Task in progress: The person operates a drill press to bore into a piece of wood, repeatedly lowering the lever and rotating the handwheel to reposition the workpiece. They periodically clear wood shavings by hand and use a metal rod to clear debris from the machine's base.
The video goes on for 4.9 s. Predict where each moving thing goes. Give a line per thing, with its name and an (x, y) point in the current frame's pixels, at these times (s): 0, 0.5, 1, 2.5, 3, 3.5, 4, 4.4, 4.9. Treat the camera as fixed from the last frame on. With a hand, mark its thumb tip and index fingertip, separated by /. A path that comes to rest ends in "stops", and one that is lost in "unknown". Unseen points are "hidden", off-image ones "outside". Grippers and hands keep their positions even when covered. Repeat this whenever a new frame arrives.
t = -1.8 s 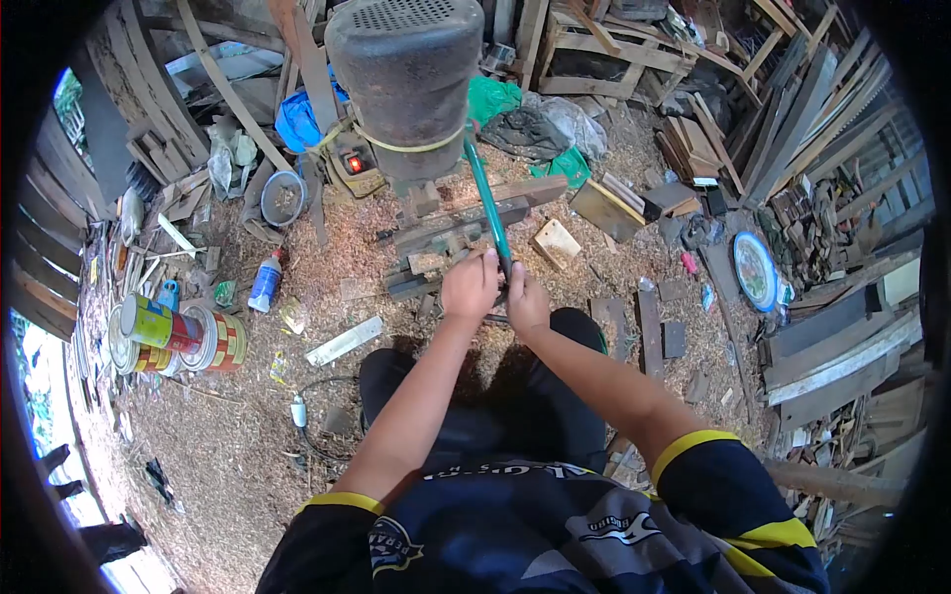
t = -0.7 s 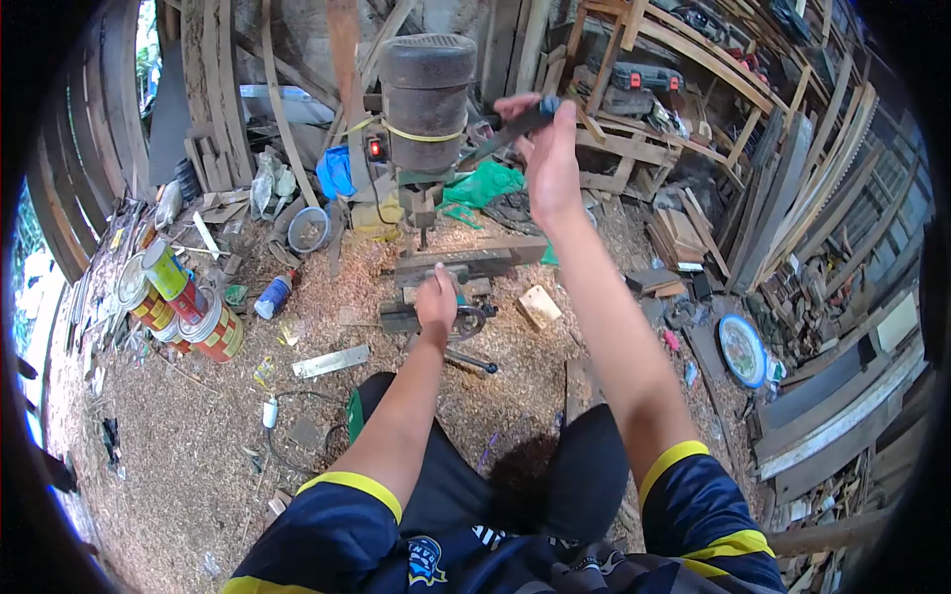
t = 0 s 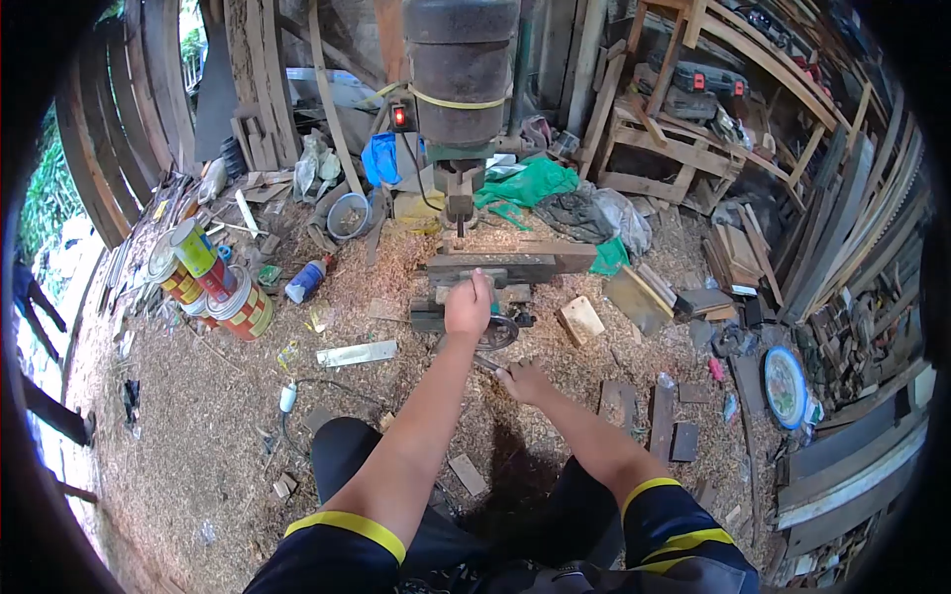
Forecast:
green drill press lever with black grip: (523, 62) (523, 62) (523, 62) (526, 26) (567, 74) (537, 241) (517, 219) (511, 221) (521, 269)
black handwheel: (495, 331) (496, 332) (495, 332) (493, 328) (491, 322) (494, 327) (491, 327) (485, 317) (486, 310)
right hand: (500, 367)/(512, 369) (498, 368)/(509, 369) (499, 385)/(513, 378) outside (573, 92)/(565, 131) (600, 363)/(535, 357) (521, 292)/(535, 261) (519, 284)/(529, 297) (520, 321)/(521, 315)

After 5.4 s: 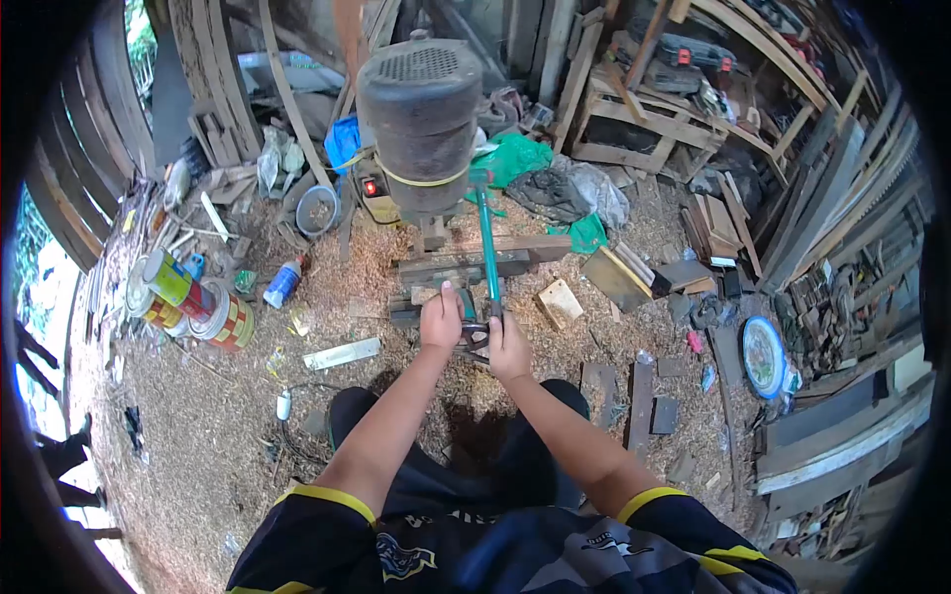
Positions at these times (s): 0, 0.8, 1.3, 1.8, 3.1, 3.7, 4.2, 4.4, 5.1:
green drill press lever with black grip: (489, 252) (536, 194) (496, 76) stops
right hand: (495, 319)/(497, 318) (586, 225)/(552, 206) (566, 108)/(533, 90) (474, 357)/(482, 362) (469, 357)/(493, 363) (480, 364)/(487, 363) (481, 366)/(487, 360) (481, 367)/(487, 362) (522, 300)/(532, 303)

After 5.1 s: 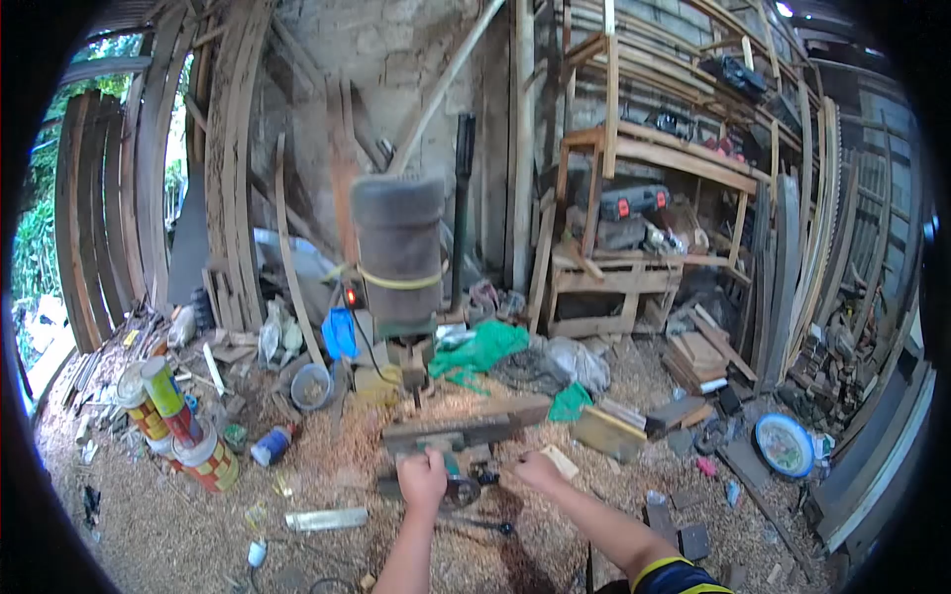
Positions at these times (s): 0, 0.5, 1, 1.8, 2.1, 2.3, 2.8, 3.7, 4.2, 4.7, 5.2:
green drill press lever with black grip: (461, 208) (461, 208) (462, 244) (476, 408) (476, 391) (471, 386) (499, 389) (488, 404) (495, 411) (488, 418) (490, 429)
black handwheel: (456, 492) (455, 492) (454, 490) (454, 488) (444, 491) (454, 491) (445, 490) (447, 481) (431, 473) stops
left hand: (432, 448)/(440, 466) (429, 447)/(433, 466) (429, 447)/(433, 468) (439, 445)/(442, 469) (456, 469)/(461, 471) (457, 456)/(451, 471) (458, 467)/(443, 480) (457, 474)/(450, 484) (451, 473)/(445, 482) stops
right hand: (511, 460)/(522, 464) (491, 97)/(466, 129) (462, 107)/(466, 133) (497, 438)/(462, 481) (427, 461)/(438, 460) (447, 450)/(441, 436) (465, 420)/(481, 425) (477, 460)/(486, 466) (478, 466)/(487, 475) (469, 474)/(477, 483) (476, 462)/(482, 492)

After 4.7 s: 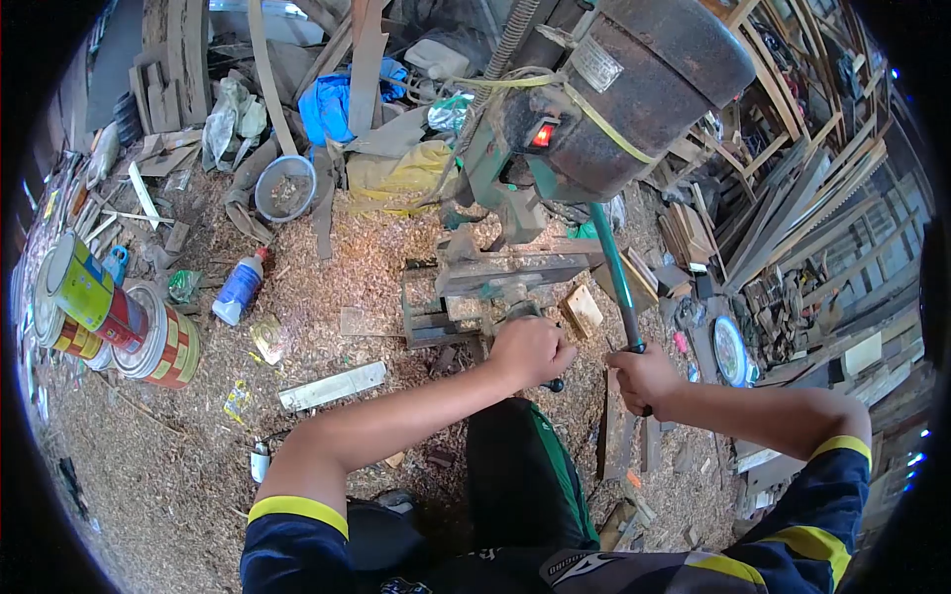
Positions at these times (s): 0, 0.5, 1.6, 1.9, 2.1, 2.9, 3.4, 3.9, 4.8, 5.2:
green drill press lever with black grip: (618, 282) (599, 288) (580, 280) (580, 276) (592, 277) (764, 96) (680, 118) stops
black handwheel: (526, 330) (530, 335) (550, 353) (554, 355) (549, 354) (553, 353) (558, 359) stops
metal rod with black knob: (548, 383) (548, 383) (548, 383) (548, 383) (548, 383) (548, 383) (548, 383) (524, 379) (535, 386) (534, 388)
long wooden workpiece: (530, 249) (530, 249) (530, 249) (530, 249) (530, 249) (530, 249) (530, 249) (530, 249) (548, 252) (550, 251)
right hand: (607, 358)/(625, 374) (595, 333)/(599, 371) (601, 328)/(588, 326) (597, 329)/(581, 332) (607, 331)/(600, 329) (844, 74)/(820, 81) (580, 345)/(576, 346) (532, 383)/(551, 390) (540, 389)/(547, 392) (540, 389)/(551, 393)

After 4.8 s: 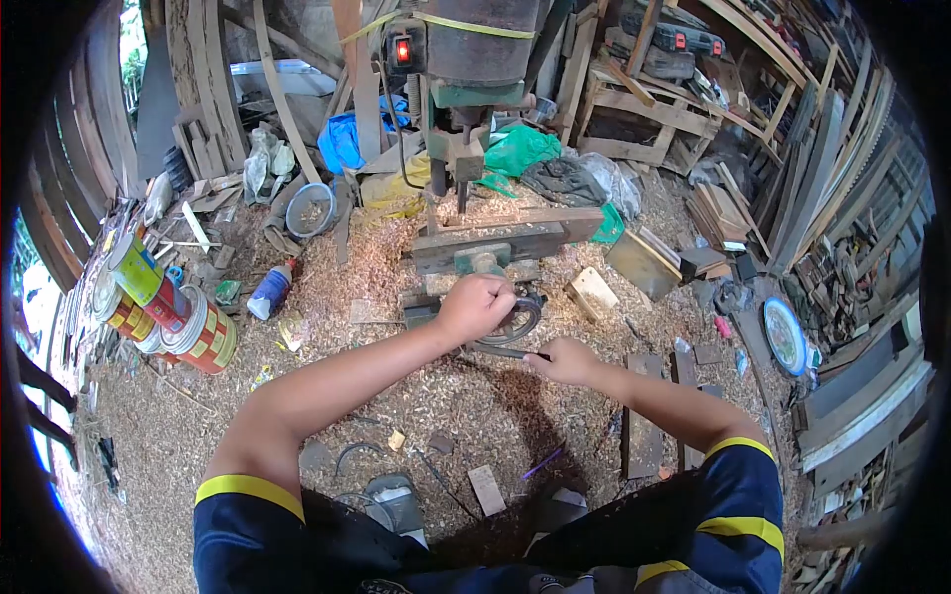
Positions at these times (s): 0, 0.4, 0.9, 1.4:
right hand: (526, 362)/(541, 368) (527, 362)/(546, 370) (527, 360)/(547, 368) (570, 281)/(575, 286)

